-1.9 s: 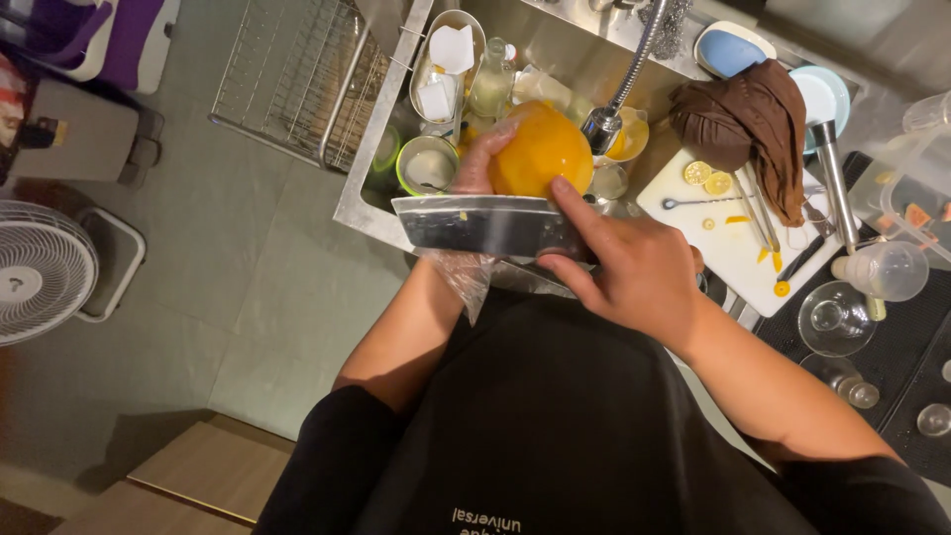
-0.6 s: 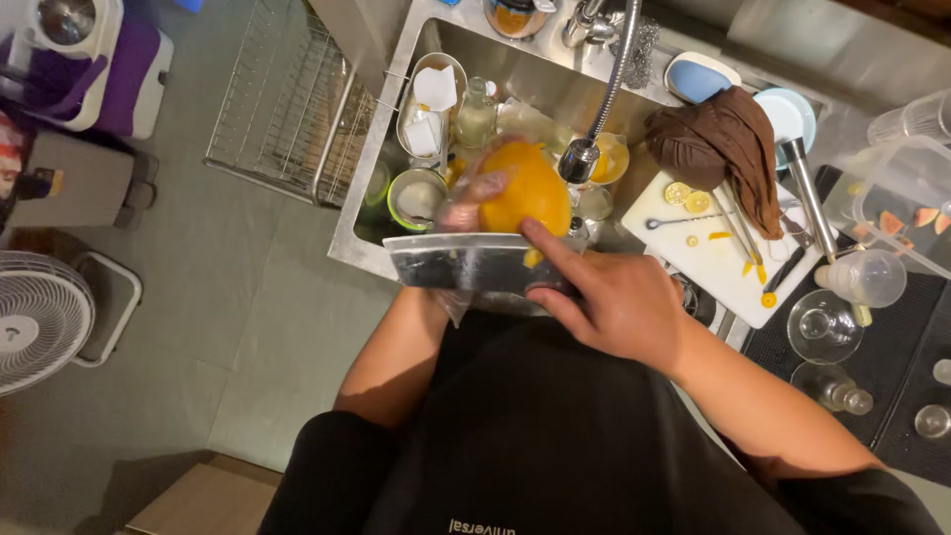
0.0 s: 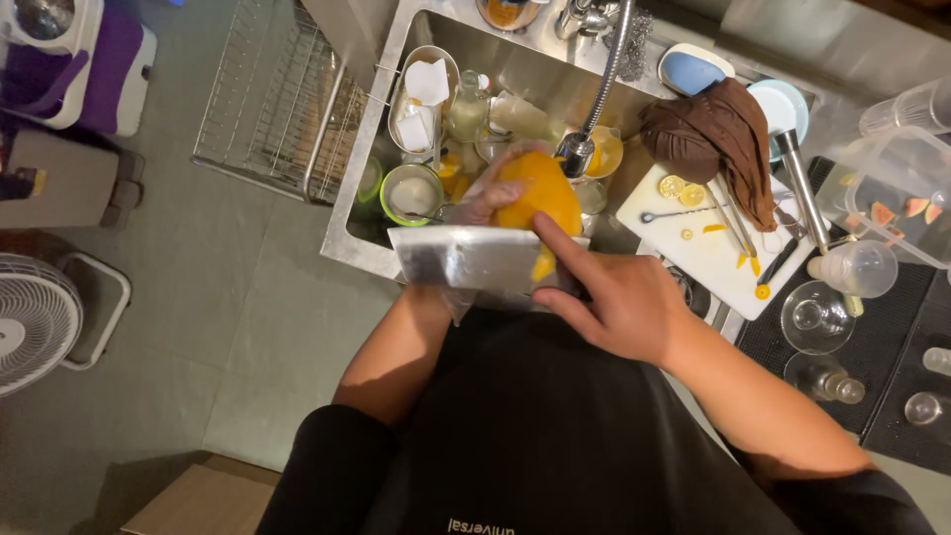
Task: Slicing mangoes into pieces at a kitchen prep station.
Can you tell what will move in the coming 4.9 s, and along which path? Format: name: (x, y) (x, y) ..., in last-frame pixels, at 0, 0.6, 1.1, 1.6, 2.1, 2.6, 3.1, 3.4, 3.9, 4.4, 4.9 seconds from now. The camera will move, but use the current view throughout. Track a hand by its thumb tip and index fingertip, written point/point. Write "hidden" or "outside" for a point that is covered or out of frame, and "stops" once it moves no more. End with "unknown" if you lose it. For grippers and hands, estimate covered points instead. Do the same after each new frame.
steel cleaver: (487, 259) (513, 236) (549, 252) (517, 254) (514, 240) (551, 251) (534, 240) (529, 217) (502, 192) (514, 215) (520, 189)
mango: (535, 195) (548, 188) (537, 189) (548, 195) (548, 199) (521, 230) (525, 247) (511, 250) (529, 253) (518, 252) (530, 256)
strip of mango peel: hidden (551, 245) (537, 246) (548, 260) (557, 258) (543, 266) (554, 265) (553, 249) (546, 235) (551, 249) (566, 240)
left hand: (502, 191)/(529, 146) (525, 234)/(521, 175) (523, 175)/(555, 165) (509, 194)/(542, 153) (502, 203)/(541, 165) (538, 218)/(560, 154) (525, 211)/(553, 158) (505, 224)/(524, 198) (512, 217)/(540, 206) (513, 235)/(532, 202) (516, 224)/(544, 182)
right hand: (548, 301)/(553, 213) (565, 287)/(564, 208) (588, 293)/(598, 208) (583, 300)/(596, 208) (583, 296)/(597, 194) (598, 295)/(610, 193) (589, 285)/(577, 189) (580, 269)/(566, 188) (571, 249)/(555, 187) (580, 272)/(573, 184) (586, 254)/(577, 175)

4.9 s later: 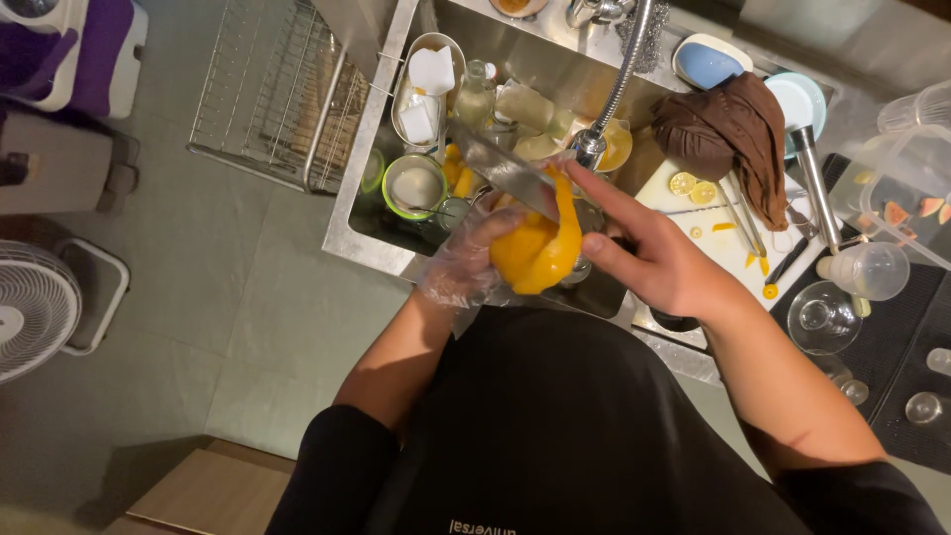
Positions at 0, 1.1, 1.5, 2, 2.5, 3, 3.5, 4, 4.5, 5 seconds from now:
steel cleaver: (520, 181) (497, 103) (483, 87) (532, 72) (492, 259) (479, 255) (514, 267) (517, 264) (495, 244) (497, 212)
mango: (529, 250) (485, 269) (473, 266) (457, 217) (504, 189) (514, 192) (499, 197) (502, 199) (515, 194) (538, 180)
strip of mango peel: (566, 235) (512, 125) (485, 125) (423, 106) stops
strip of mango peel: hidden hidden hidden hidden hidden hidden (524, 243) (528, 253) (533, 250) (539, 224)
left hand: (515, 217)/(544, 175) (451, 250)/(474, 233) (432, 247)/(457, 217) (402, 207)/(424, 163) (445, 156)/(495, 141) (467, 164)/(511, 146) (466, 174)/(508, 146) (468, 174)/(520, 153) (480, 172)/(541, 160) (482, 189)/(518, 175)
right hand: (585, 249)/(578, 167) (528, 147)/(515, 100) (515, 133)/(489, 112) (567, 157)/(586, 88) (544, 311)/(564, 221) (531, 302)/(560, 215) (558, 316)/(587, 218) (566, 320)/(593, 219) (552, 307)/(554, 221) (557, 277)/(554, 207)

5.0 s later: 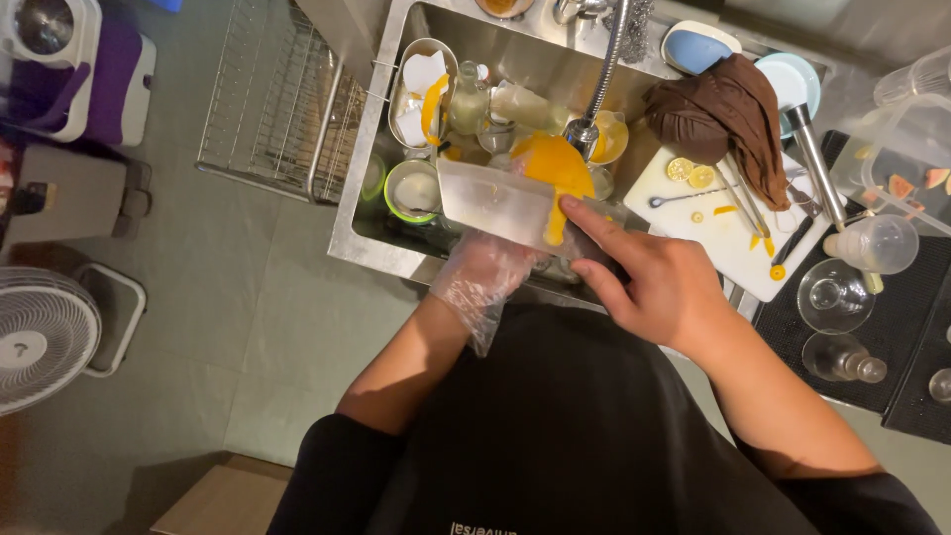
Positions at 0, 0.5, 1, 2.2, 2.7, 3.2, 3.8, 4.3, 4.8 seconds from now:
steel cleaver: (514, 208) (500, 214) (505, 217) (542, 219) (506, 198) (488, 188) (514, 74) (570, 143) (574, 254)
mango: (550, 172) (542, 167) (537, 185) (520, 198) (522, 229) (486, 235) (465, 233) (462, 194) (543, 199)
strip of mango peel: (557, 217) (556, 222) (556, 232) (540, 232) (520, 214) (500, 206) hidden hidden hidden
left hand: (495, 187)/(529, 170) (513, 194)/(519, 171) (507, 218)/(516, 188) (515, 248)/(509, 147) (504, 241)/(504, 154) (471, 246)/(480, 173) (425, 216)/(465, 182) (410, 159)/(445, 140) (503, 163)/(548, 167)
right hand: (580, 269)/(571, 198) (569, 274)/(583, 183) (567, 272)/(579, 177) (595, 270)/(605, 169) (570, 254)/(568, 153) (551, 237)/(535, 164) (511, 118)/(521, 25) (573, 215)/(613, 138) (621, 310)/(646, 287)

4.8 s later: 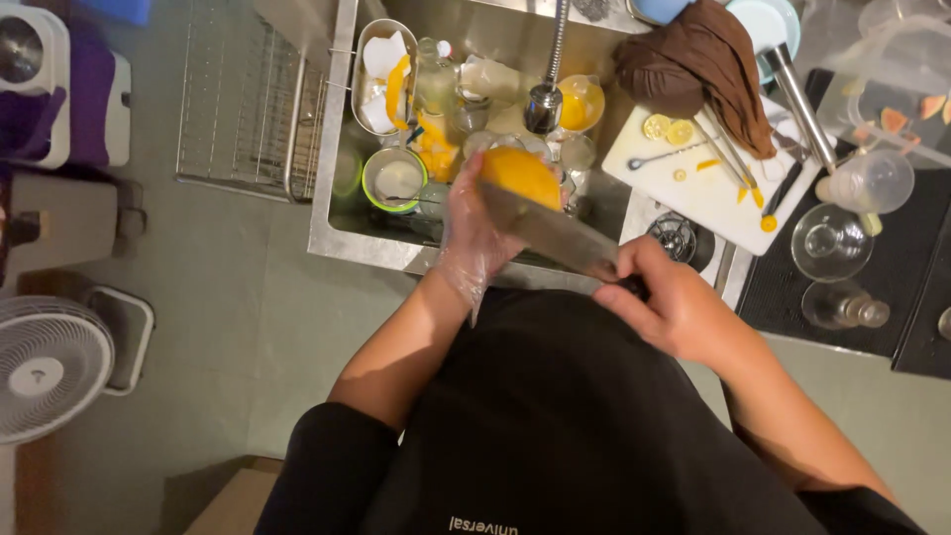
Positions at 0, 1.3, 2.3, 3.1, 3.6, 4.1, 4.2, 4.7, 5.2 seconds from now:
steel cleaver: (557, 235) (567, 269) (534, 252) (655, 284) (725, 283) (724, 263) (718, 259) (737, 262) (745, 251)
mango: (522, 181) (555, 209) (559, 226) (629, 257) (678, 263) (702, 258) (715, 263) (727, 270) (712, 265)
left hand: (477, 149)/(523, 148) (522, 155)/(567, 159) (535, 160)/(573, 171) (618, 202)/(657, 197) (671, 218)/(712, 200) (692, 211)/(744, 195) (701, 212)/(757, 198) (705, 209)/(764, 208) (698, 214)/(753, 210)
right hand: (609, 288)/(633, 262) (612, 310)/(652, 293) (592, 312)/(622, 276) (722, 340)/(744, 315) (795, 335)/(810, 306) (801, 319)/(816, 286) (793, 315)/(809, 283) (808, 322)/(825, 291) (811, 311)/(830, 282)

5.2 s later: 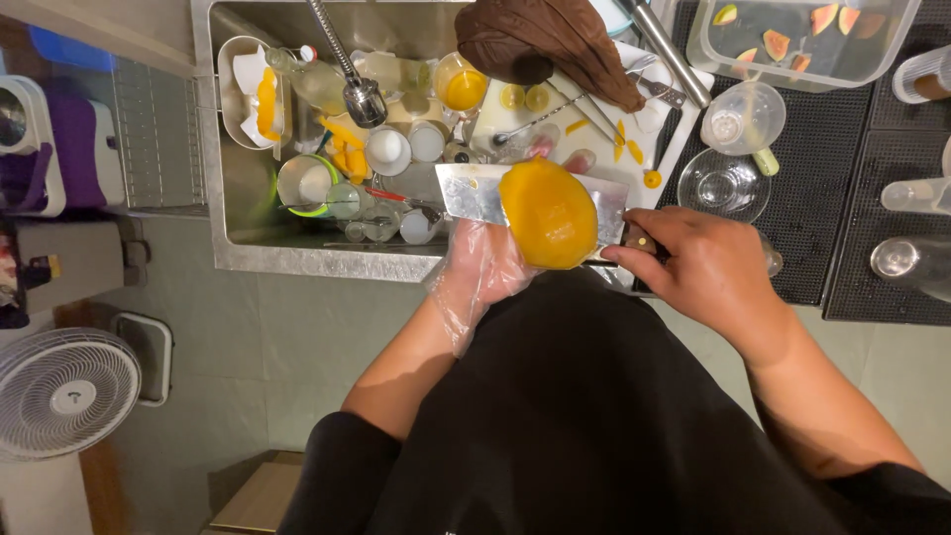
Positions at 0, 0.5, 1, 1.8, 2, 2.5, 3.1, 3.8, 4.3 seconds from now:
steel cleaver: (536, 201) (550, 183) (580, 150) (784, 217) (801, 250) (737, 228) (592, 153) (585, 189) (594, 182)
mango: (545, 220) (548, 243) (547, 231) outside outside (770, 28) stops
peeled mango cheek: hidden (561, 200) (589, 169) (784, 244) (793, 277) (739, 253) (590, 168) (473, 191) (449, 207)
left hand: (488, 170)/(540, 156) (500, 182)/(556, 179) (509, 175)/(570, 178) outside outside outside (568, 168)/(579, 161) (465, 186)/(472, 181) (436, 201)/(446, 200)
right hand: (610, 253)/(631, 220) (615, 247)/(637, 214) (631, 223)/(657, 191) (779, 311)/(812, 298) (784, 338)/(810, 330) (739, 311)/(767, 301) (624, 215)/(648, 189) (621, 243)/(621, 265) (622, 224)/(613, 254)

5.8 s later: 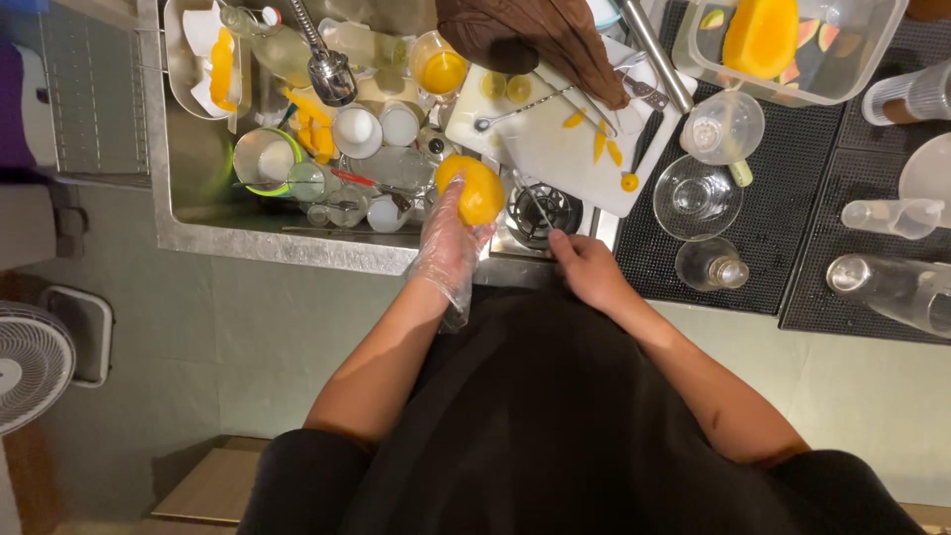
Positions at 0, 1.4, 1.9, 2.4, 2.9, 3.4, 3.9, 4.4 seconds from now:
steel cleaver: (530, 193) (543, 187) (616, 185) (611, 183) (610, 178) (602, 166) (612, 208) (615, 202)
peeled mango cheek: (470, 189) (442, 186) (564, 148) (569, 152) (580, 150) (577, 150) stops
left hand: (456, 180)/(467, 175) (427, 180)/(435, 172) (558, 140)/(562, 144) (549, 170)/(535, 139) (573, 185)/(564, 118) (574, 185)/(564, 121) (583, 187)/(558, 121) (578, 174)/(560, 100)
right hand: (557, 233)/(554, 263) (569, 235)/(562, 264) (636, 238)/(619, 267) (627, 241)/(629, 251) (622, 234)/(630, 237) (611, 216)/(622, 233) (621, 265)/(633, 277) (627, 262)/(636, 275)

